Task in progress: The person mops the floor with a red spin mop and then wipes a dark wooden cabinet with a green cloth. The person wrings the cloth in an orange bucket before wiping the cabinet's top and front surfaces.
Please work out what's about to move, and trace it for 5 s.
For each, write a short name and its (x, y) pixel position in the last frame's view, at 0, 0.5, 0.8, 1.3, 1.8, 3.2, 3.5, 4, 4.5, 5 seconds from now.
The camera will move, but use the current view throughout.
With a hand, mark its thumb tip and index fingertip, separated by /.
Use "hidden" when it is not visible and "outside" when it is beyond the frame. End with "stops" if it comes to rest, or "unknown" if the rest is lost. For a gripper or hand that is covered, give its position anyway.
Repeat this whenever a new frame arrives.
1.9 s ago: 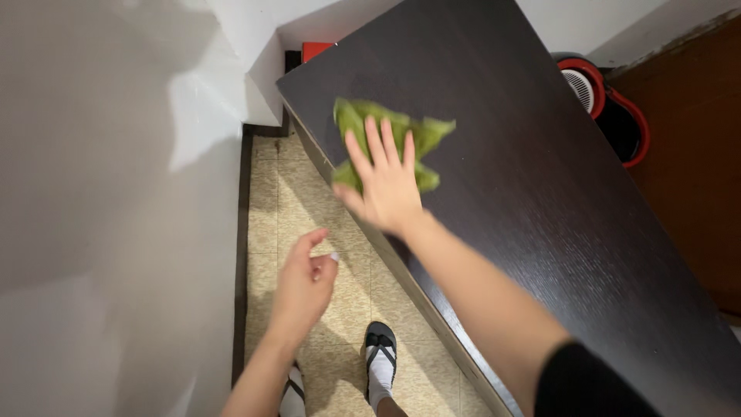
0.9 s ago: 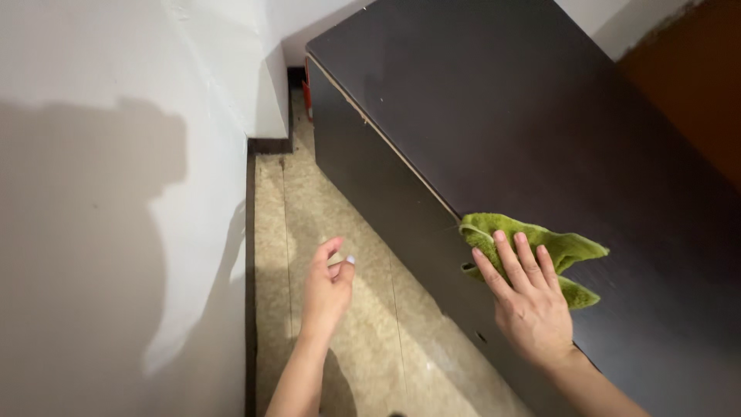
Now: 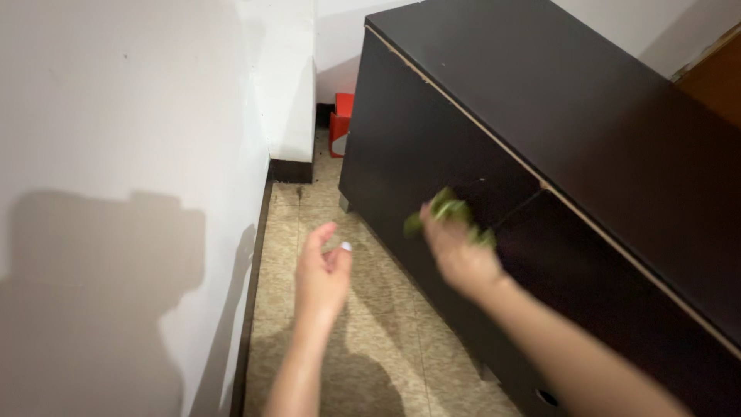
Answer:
green cloth: (449, 220) (477, 150) (440, 266) (406, 177) (413, 123) (364, 102) (395, 229) (359, 180) (367, 172) (382, 170)
left hand: (346, 249)/(331, 227) (360, 224)/(349, 204) (354, 220)/(341, 201) (352, 217)/(336, 199) (337, 215)/(311, 195) (353, 224)/(331, 207) (340, 223)/(316, 208) stops
right hand: (463, 240)/(436, 221) (462, 185)/(440, 156) (442, 259)/(423, 239) (411, 197)/(398, 164) (410, 159)/(395, 134) (364, 130)/(351, 101) (388, 242)/(382, 231) (362, 199)/(350, 175) (362, 187)/(354, 167) (388, 190)/(374, 166)

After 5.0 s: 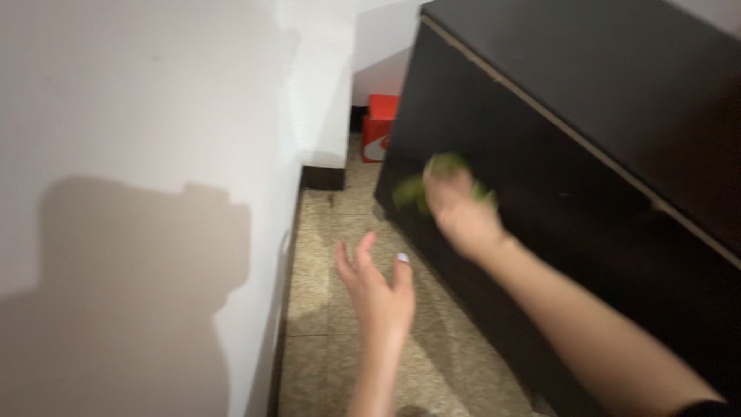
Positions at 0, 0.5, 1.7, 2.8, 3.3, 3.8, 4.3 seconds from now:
green cloth: (443, 188) (527, 305) (674, 147) (411, 174) (440, 129) (552, 230) (684, 248)
left hand: (401, 258)/(369, 232) (410, 271)/(383, 245) (517, 305)/(482, 268) (396, 280)/(368, 252) (410, 270)/(382, 243) (447, 237)/(425, 204) (610, 146)/(489, 123)
right hand: (450, 211)/(434, 182) (538, 325)/(508, 297) (652, 178)/(625, 132) (409, 195)/(396, 167) (438, 170)/(438, 153) (553, 288)/(541, 258) (665, 292)/(687, 278)

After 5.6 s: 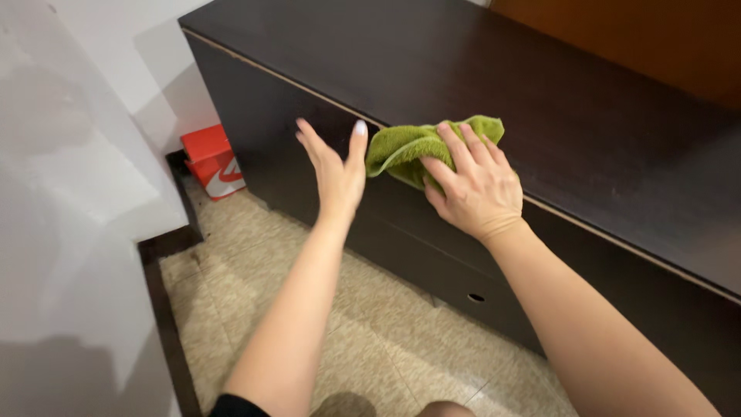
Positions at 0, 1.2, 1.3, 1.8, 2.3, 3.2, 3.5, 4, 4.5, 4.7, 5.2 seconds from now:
green cloth: (431, 148) (434, 280) (430, 265) (411, 273) (347, 193) (431, 257) (572, 255) (475, 218) (510, 225) (524, 212) (625, 239)
left hand: (360, 127)/(297, 122) (293, 270)/(302, 272) (290, 264)/(302, 281) (295, 258)/(296, 262) (303, 243)/(301, 239) (312, 251)/(300, 243) (306, 258)/(290, 246) (427, 188)/(408, 148) (444, 167)/(431, 130) (444, 160)/(428, 126) (439, 159)/(421, 125)
right hand: (428, 182)/(423, 157) (437, 278)/(421, 272) (436, 278)/(414, 273) (422, 294)/(412, 277) (361, 217)/(339, 201) (443, 278)/(438, 267) (588, 299)/(565, 269) (509, 255)/(496, 234) (531, 260)/(507, 227) (527, 245)/(530, 197) (630, 285)/(627, 270)

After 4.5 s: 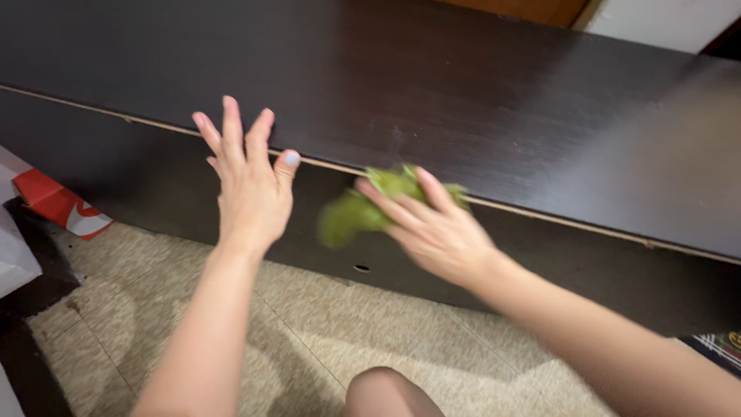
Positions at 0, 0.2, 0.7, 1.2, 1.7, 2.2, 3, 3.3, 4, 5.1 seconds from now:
green cloth: (384, 203) (388, 187) (495, 190) (494, 290) (459, 278) (389, 272) (398, 253) (495, 276) (429, 283) (321, 256)
left hand: (294, 155)/(268, 116) (292, 148)/(266, 113) (289, 148)/(262, 112) (297, 140)/(268, 104) (298, 217)/(249, 183) (292, 278)/(244, 249) (336, 251)/(298, 229) (310, 268)/(273, 242) (297, 284)/(259, 255) (286, 303)/(246, 267)
right hand: (412, 235)/(381, 206) (399, 221)/(389, 170) (508, 234)/(503, 220) (494, 312)/(489, 307) (465, 291)/(449, 275) (419, 290)/(407, 279) (412, 271)/(404, 264) (472, 294)/(461, 284) (447, 273)/(431, 265) (332, 283)/(307, 263)

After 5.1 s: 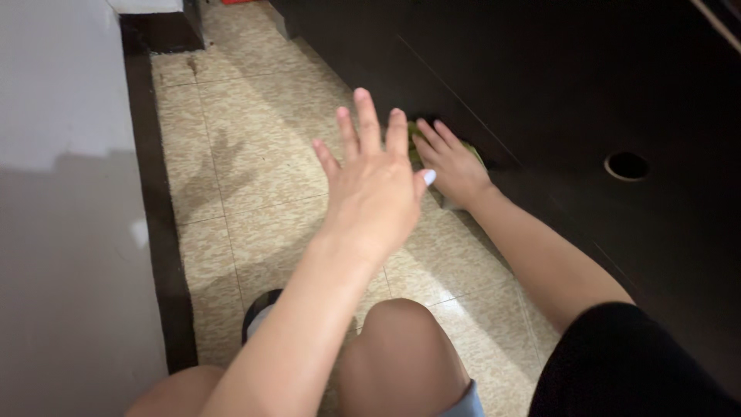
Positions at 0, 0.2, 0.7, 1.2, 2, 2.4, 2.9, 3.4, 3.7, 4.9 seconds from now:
green cloth: (442, 148) (482, 238) (373, 121) (433, 162) outside outside outside outside outside outside
left hand: (429, 172)/(397, 106) (387, 180)/(351, 117) (370, 179)/(329, 115) (385, 179)/(350, 110) (474, 207)/(435, 221) outside outside outside outside outside
right hand: (440, 183)/(422, 148) (475, 254)/(460, 231) (391, 145)/(382, 124) (471, 193)/(454, 168) outside outside outside outside outside outside

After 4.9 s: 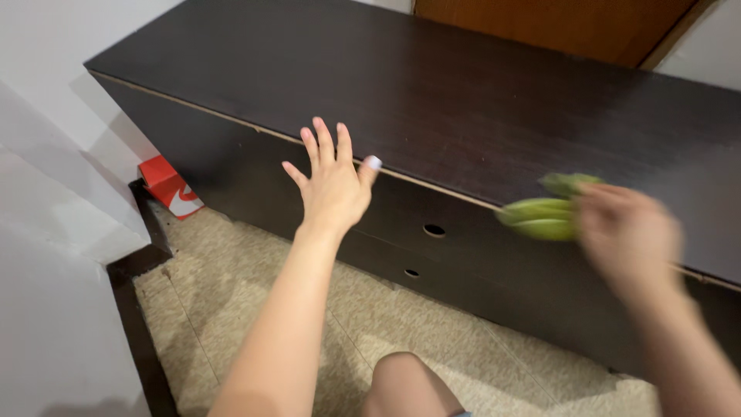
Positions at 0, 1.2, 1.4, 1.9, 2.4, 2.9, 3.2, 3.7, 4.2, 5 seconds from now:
green cloth: (553, 208) (413, 194) (506, 181) (487, 166) (423, 201) (327, 165) (308, 150) (363, 182) (352, 169) (595, 256)
left hand: (374, 160)/(338, 126) (388, 176)/(337, 134) (389, 173)/(334, 133) (388, 175)/(332, 134) (332, 201)/(299, 145) (301, 295)/(257, 248) (313, 302)/(269, 252) (308, 304)/(263, 257) (338, 291)/(299, 240) (473, 256)/(468, 208)
right hand: (581, 201)/(581, 196) (425, 188)/(421, 171) (508, 171)/(503, 164) (484, 154)/(485, 151) (421, 204)/(427, 173) (291, 166)/(306, 131) (290, 162)/(289, 128) (328, 187)/(351, 160) (328, 172)/(340, 156) (588, 254)/(604, 237)

